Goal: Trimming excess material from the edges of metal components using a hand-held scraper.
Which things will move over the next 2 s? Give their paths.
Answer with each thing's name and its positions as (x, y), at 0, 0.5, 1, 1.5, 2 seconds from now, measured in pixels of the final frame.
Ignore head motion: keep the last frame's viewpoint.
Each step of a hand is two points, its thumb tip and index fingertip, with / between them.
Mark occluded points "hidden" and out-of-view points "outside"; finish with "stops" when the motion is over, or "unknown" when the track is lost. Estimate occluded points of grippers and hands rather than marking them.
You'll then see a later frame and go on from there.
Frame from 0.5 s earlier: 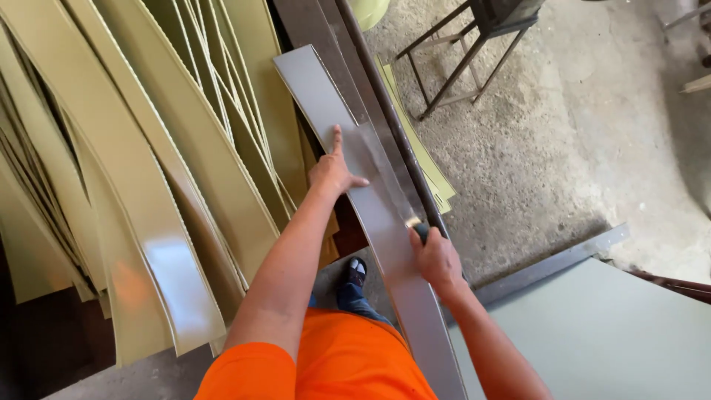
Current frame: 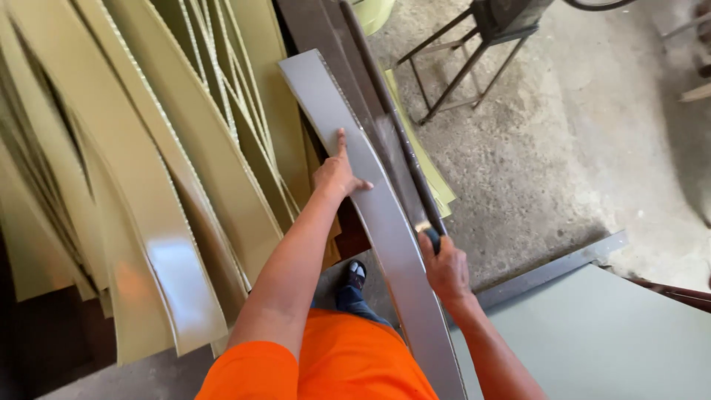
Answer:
flat metal scraper with dark handle: (405, 187) (396, 104) (392, 101) (384, 137) (375, 51)
left hand: (366, 186)/(329, 125) (367, 189)/(333, 128) (371, 193)/(335, 130) (349, 128)/(315, 68) (350, 127)/(314, 68)
right hand: (420, 233)/(434, 245) (407, 183)/(420, 198) (396, 174)/(408, 185) (401, 180)/(414, 192) (381, 109)/(392, 117)

